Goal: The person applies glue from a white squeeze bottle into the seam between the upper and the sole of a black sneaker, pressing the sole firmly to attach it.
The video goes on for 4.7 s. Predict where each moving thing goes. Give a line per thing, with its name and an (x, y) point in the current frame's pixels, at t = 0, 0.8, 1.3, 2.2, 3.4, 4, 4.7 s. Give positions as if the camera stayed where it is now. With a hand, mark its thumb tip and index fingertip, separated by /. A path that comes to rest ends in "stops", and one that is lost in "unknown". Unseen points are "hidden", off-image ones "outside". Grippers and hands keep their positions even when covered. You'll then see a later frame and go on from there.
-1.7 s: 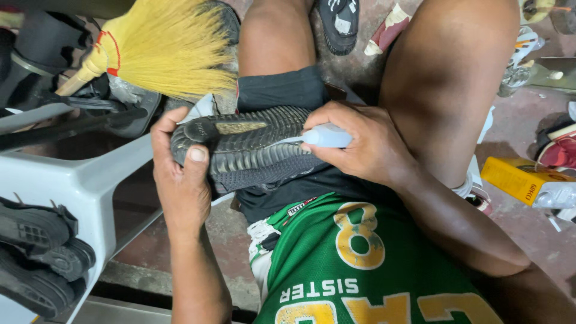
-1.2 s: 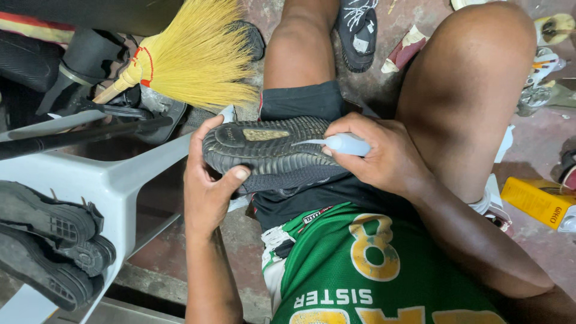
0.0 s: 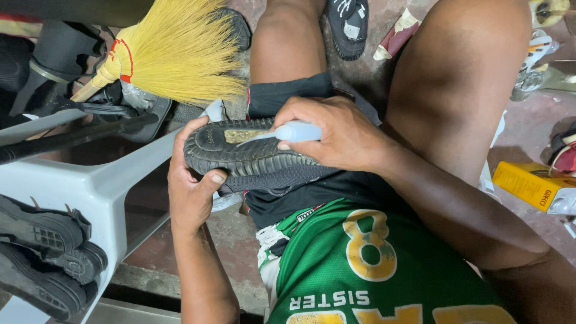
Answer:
black sneaker with ribbed sole: (261, 155) (266, 156) (272, 145) (264, 127) (268, 132) stops
white glue squeeze bottle: (296, 132) (330, 112) (320, 126) (343, 106) (314, 154) (297, 159) (305, 144)
left hand: (224, 171)/(202, 119) (251, 219)/(192, 146) (283, 214)/(234, 181) (258, 193)/(199, 152) (194, 177)/(221, 147) (198, 172)/(222, 145) (201, 171)/(221, 145)
right hand: (286, 149)/(281, 126) (308, 134)/(309, 118) (290, 153)/(300, 128) (318, 122)/(322, 107) (323, 160)/(309, 143) (308, 162)/(293, 150) (320, 145)/(303, 137)

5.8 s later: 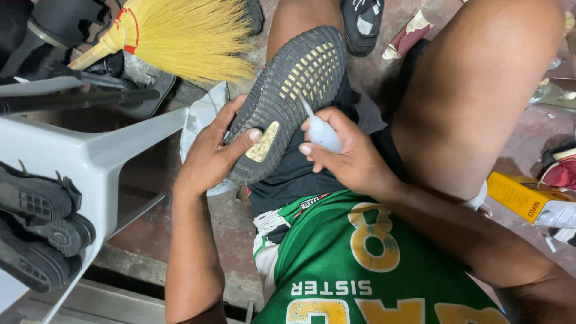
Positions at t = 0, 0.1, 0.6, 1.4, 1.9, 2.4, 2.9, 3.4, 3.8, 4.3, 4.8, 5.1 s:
black sneaker with ribbed sole: (288, 101) (288, 97) (276, 58) (250, 9) outside outside outside outside outside outside outside outside
white glue squeeze bottle: (322, 133) (316, 128) (338, 98) (337, 50) (421, 32) (398, 60) (390, 42) (389, 35) (408, 30) (387, 35) (401, 31) (406, 28)
left hand: (256, 133)/(246, 98) (257, 128)/(251, 95) (259, 125)/(242, 83) (240, 89)/(238, 48) (277, 70)/(266, 17) (319, 55)/(307, 21) (332, 42)/(316, 6) (329, 41)/(310, 1) (322, 37)/outside (327, 40)/outside (311, 34)/(301, 0) (302, 33)/outside
right hand: (304, 149)/(305, 130) (295, 143)/(300, 126) (301, 116)/(319, 95) (294, 80)/(306, 41) (400, 40)/(414, 17) (383, 74)/(414, 43) (383, 61)/(402, 15) (387, 59)/(404, 7) (404, 52)/(423, 4) (387, 55)/(403, 3) (397, 57)/(414, 1) (403, 53)/outside

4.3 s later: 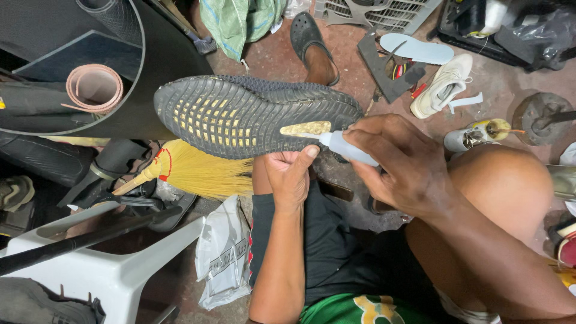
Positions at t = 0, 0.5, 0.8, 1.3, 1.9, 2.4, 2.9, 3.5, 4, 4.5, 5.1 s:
black sneaker with ribbed sole: (256, 116) (248, 115) (241, 114) (232, 110) (232, 121) (218, 117) (207, 144) (238, 166) (247, 169) (254, 174) (256, 176)
white glue squeeze bottle: (348, 148) (357, 145) (359, 143) (395, 120) (352, 117) (360, 129) (343, 171) (326, 169) (309, 178) (310, 169) (307, 176)
left hand: (315, 148)/(301, 123) (305, 145)/(296, 125) (298, 144)/(284, 121) (290, 142)/(258, 113) (280, 150)/(252, 123) (276, 172)/(247, 146) (259, 198)/(232, 171) (255, 197)/(238, 168) (250, 201)/(230, 170) (277, 208)/(243, 172) (274, 211)/(241, 175)
right hand: (353, 157)/(351, 134) (360, 157)/(357, 133) (363, 155)/(359, 132) (380, 133)/(399, 109) (324, 136)/(335, 104) (344, 138)/(349, 120) (337, 181)/(329, 164) (312, 183)/(312, 158) (293, 202)/(293, 168) (293, 193)/(296, 162) (294, 192)/(291, 167)

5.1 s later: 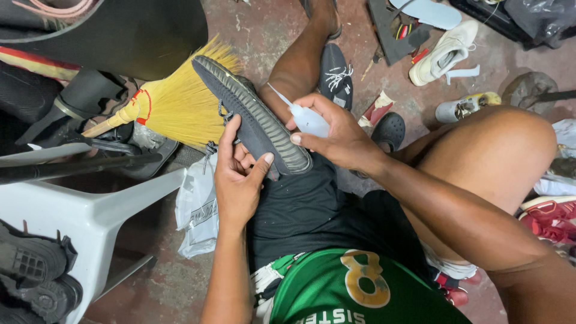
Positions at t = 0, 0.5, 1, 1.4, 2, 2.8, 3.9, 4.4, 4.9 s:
black sneaker with ribbed sole: (253, 117) (253, 120) (252, 136) (253, 145) (255, 144) (256, 146) (262, 138) stops
white glue squeeze bottle: (309, 121) (308, 123) (336, 141) (354, 174) (352, 177) (359, 180) (321, 154) (317, 158) (320, 146)
left hand: (270, 156)/(236, 116) (270, 161)/(236, 121) (280, 174)/(234, 144) (288, 181)/(239, 157) (288, 180)/(240, 158) (288, 180)/(239, 157) (294, 176)/(252, 151) (294, 175)/(252, 150) (288, 169)/(249, 146)
right hand: (293, 137)/(292, 110) (296, 140)/(293, 114) (329, 156)/(330, 128) (344, 178)/(360, 162) (347, 180)/(357, 165) (359, 189)/(361, 172) (304, 163)/(310, 146) (301, 164)/(307, 149) (308, 155)/(308, 138)

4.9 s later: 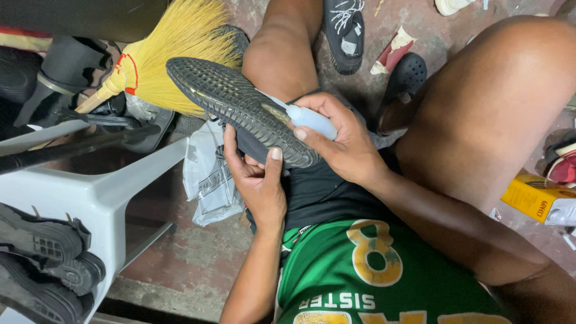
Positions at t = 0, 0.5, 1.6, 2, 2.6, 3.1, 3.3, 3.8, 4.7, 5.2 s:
black sneaker with ribbed sole: (241, 112) (239, 116) (228, 115) (229, 117) (248, 132) stops
white glue squeeze bottle: (311, 121) (305, 106) (299, 121) (301, 124) (292, 119) (290, 120) (289, 121) (281, 113) (330, 157) (327, 158)
left hand: (276, 150)/(230, 125) (262, 149)/(221, 125) (254, 142)/(215, 119) (256, 147)/(219, 123) (288, 176)/(238, 145) (289, 172)/(240, 142) stops
right hand: (297, 134)/(296, 112) (292, 124)/(288, 102) (287, 146)/(279, 107) (290, 143)/(282, 108) (277, 145)/(274, 108) (279, 141)/(271, 107) (280, 140)/(273, 109) (268, 130)/(263, 99) (328, 165)/(332, 142) (331, 170)/(327, 143)

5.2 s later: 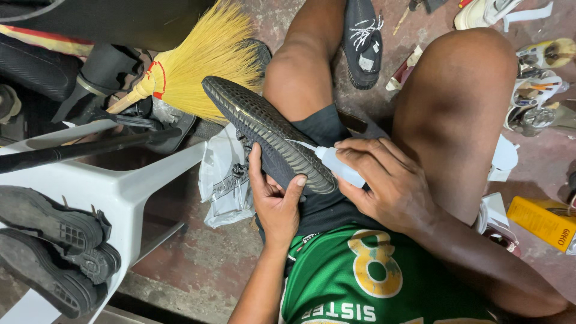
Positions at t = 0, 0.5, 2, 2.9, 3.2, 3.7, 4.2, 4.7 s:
black sneaker with ribbed sole: (267, 137) (267, 135) (264, 137) (305, 176) (303, 170) stops
white glue squeeze bottle: (340, 166) (341, 171) (305, 131) (337, 128) (333, 132) (328, 130) (363, 105) (346, 95)
left hand: (302, 175)/(257, 146) (301, 174)/(256, 145) (282, 169)/(257, 143) (307, 208)/(280, 167) (286, 190)/(268, 161) (273, 158)/(265, 134) (315, 183)/(272, 135) (278, 164)/(274, 133)
right hand: (343, 177)/(341, 151) (347, 184)/(340, 156) (288, 149)/(291, 131) (315, 144)/(319, 124) (313, 152)/(318, 133) (316, 146)/(315, 131) (364, 116)/(363, 95) (354, 100)/(329, 95)

